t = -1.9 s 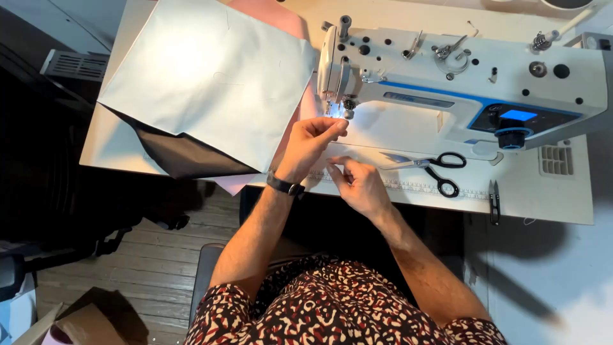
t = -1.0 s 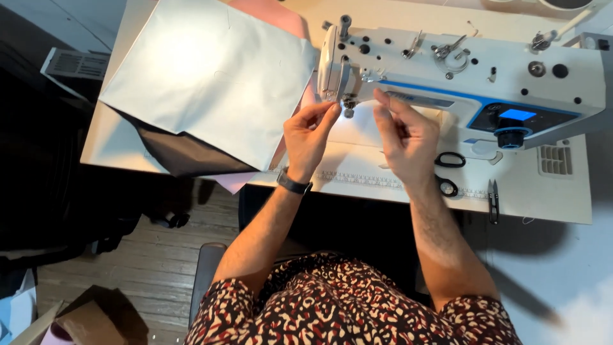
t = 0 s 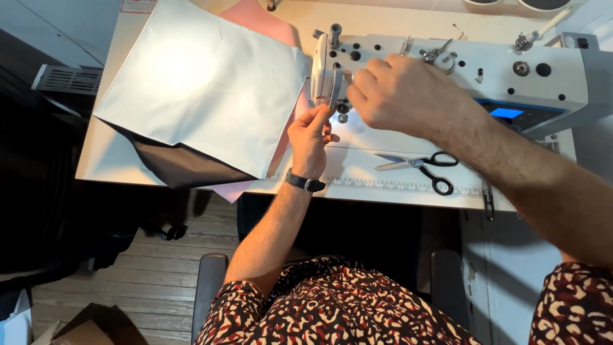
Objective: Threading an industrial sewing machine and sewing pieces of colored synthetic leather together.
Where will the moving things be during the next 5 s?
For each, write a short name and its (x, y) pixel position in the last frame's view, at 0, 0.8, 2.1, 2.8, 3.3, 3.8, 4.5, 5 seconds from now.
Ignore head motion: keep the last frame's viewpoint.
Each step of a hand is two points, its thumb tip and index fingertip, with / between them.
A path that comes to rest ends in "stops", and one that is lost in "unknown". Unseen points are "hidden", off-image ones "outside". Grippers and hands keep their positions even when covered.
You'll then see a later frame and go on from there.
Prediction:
black-handled scissors: (419, 163) (419, 163) (419, 163) (419, 163) (419, 163) (419, 163) (428, 167) (428, 190)
white sewing thread: (342, 92) (351, 78) (320, 124) hidden hidden (287, 302) outside outside
left hand: (327, 108)/(330, 107) (327, 107)/(330, 109) (314, 135)/(311, 128) (345, 270)/(337, 272) (358, 249)/(345, 223) (245, 323)/(242, 334) outside outside
right hand: (378, 90)/(381, 92) (372, 57)/(371, 51) (402, 167)/(374, 161) (429, 174)/(375, 181) (406, 187)/(357, 196) (406, 185)/(364, 189) (452, 191)/(456, 173) (449, 221)/(456, 205)

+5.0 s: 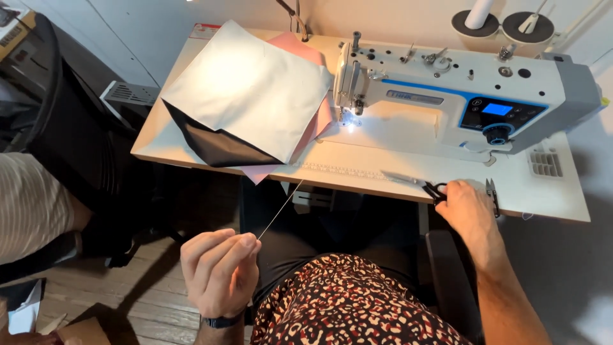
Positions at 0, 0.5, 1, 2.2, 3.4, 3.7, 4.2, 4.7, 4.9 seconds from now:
black-handled scissors: (425, 186) (370, 242) (318, 229) (436, 153) stops
white sewing thread: (281, 210) (289, 203) (295, 193) hidden (354, 117) (353, 99) (340, 96) (350, 80) (350, 80)
left hand: (253, 233)/(247, 235) (271, 217)/(263, 215) (279, 213)/(273, 208) (320, 197)/(317, 195) (341, 113)/(347, 100) (335, 110)/(346, 94) (321, 95)/(334, 82) (317, 80)/(319, 69) (317, 82)/(318, 71)
right hand: (441, 203)/(448, 191) (382, 274)/(379, 263) (352, 264)/(342, 270) (398, 172)/(401, 152) (361, 127)/(361, 127) (355, 133)/(350, 99) (348, 107)/(346, 102) (356, 85)/(359, 76) (356, 86)/(359, 79)

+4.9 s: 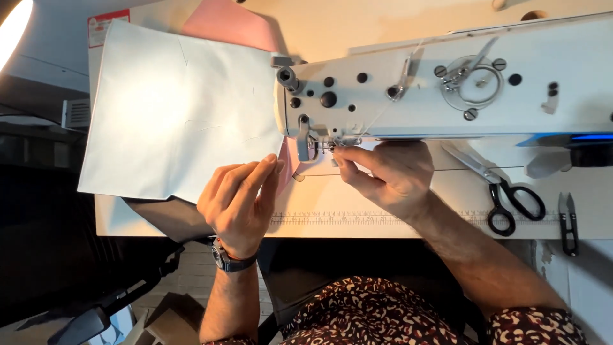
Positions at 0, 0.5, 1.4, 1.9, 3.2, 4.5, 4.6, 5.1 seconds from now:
white sewing thread: (328, 149) (328, 146) (330, 150) (323, 149) (211, 203) (279, 266) (282, 268) (269, 287)
left hand: (275, 166)/(269, 156) (280, 162)/(276, 153) (284, 162)/(280, 153) (297, 159)/(293, 149) (124, 256)/(127, 249) (274, 308)/(271, 304) (280, 311)/(275, 306) (276, 316)/(259, 303)
right hand: (341, 153)/(343, 149) (339, 152)/(344, 148) (341, 156)/(345, 149) (337, 152)/(338, 146) (337, 211)/(334, 186) (318, 153)/(312, 162) (316, 148)/(310, 156) (329, 202)/(322, 208)

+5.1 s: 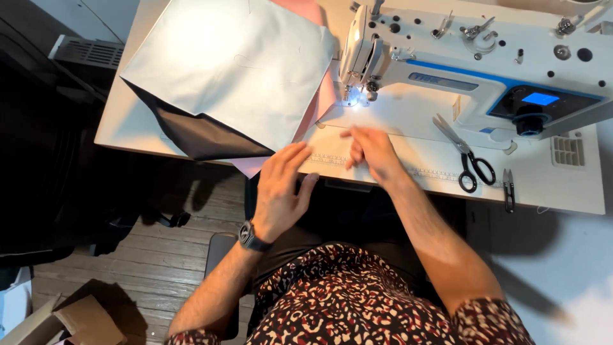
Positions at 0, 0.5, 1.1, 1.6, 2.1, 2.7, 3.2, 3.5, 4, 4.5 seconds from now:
black-handled scissors: (465, 150) (465, 150) (465, 150) (465, 150) (465, 150) (465, 150) (468, 149) (468, 156) (435, 182) (381, 188)
white sewing thread: (321, 139) (374, 162) (386, 153) (357, 145) (362, 155) (374, 153) (364, 146) (359, 146) (359, 143) (368, 146)
left hand: (313, 174)/(309, 150) (354, 173)/(359, 165) (383, 162)/(386, 152) (352, 152)/(351, 148) (351, 168)/(360, 156) (370, 162)/(375, 146) (360, 151)/(357, 148) (357, 151)/(354, 149) (356, 149)/(352, 147) (363, 151)/(358, 151)
right hand: (352, 129)/(342, 138) (398, 163)/(391, 167) (391, 152)/(382, 156) (531, 179)/(518, 162) (373, 153)/(359, 159) (378, 158)/(369, 155) (473, 162)/(486, 151) (475, 180)/(486, 167) (440, 208)/(439, 204) (396, 226)/(395, 230)

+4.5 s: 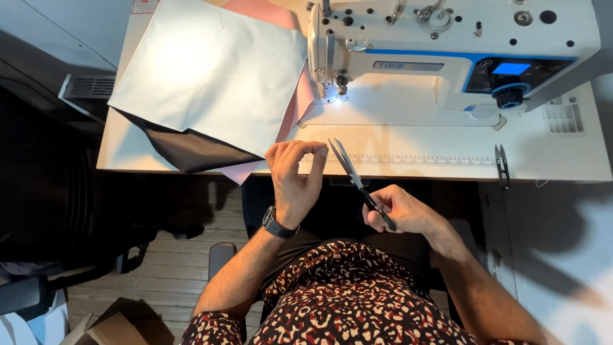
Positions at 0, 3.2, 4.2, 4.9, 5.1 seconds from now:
black-handled scissors: (359, 184) (302, 114) stops
white sewing thread: (329, 145) (280, 105) (300, 131) (309, 112) (309, 110)
left hand: (325, 150)/(321, 150) (254, 106)/(257, 108) (288, 133)/(290, 129) (286, 109)/(290, 111) (285, 109)/(286, 106)

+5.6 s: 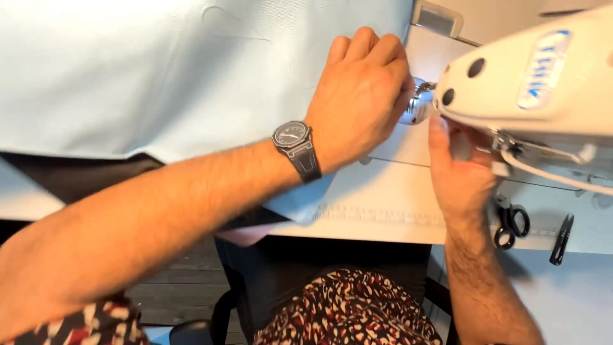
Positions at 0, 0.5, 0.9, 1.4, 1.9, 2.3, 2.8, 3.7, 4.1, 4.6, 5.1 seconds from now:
white sewing thread: (423, 106) (425, 91) (425, 100) (420, 94) (415, 88) (411, 88) (412, 88) (408, 68) (434, 63) (438, 58) (435, 63)
left hand: (410, 87)/(401, 77) (382, 89)/(383, 73) (362, 86)/(370, 74) (368, 86)/(372, 72) (372, 86)/(372, 72) (374, 83)/(372, 76) (371, 85)/(373, 74) (397, 71)/(402, 62) (422, 64)/(424, 57) (422, 58)/(429, 55) (423, 62)/(430, 56)
right hand: (438, 121)/(449, 110) (437, 104)/(492, 82) (430, 101)/(472, 80) (427, 103)/(465, 81) (422, 96)/(452, 81) (419, 95)/(443, 81) (420, 98)/(443, 82) (421, 134)/(426, 128) (434, 174)/(437, 175) (457, 194)/(470, 200) (423, 249)/(426, 254)

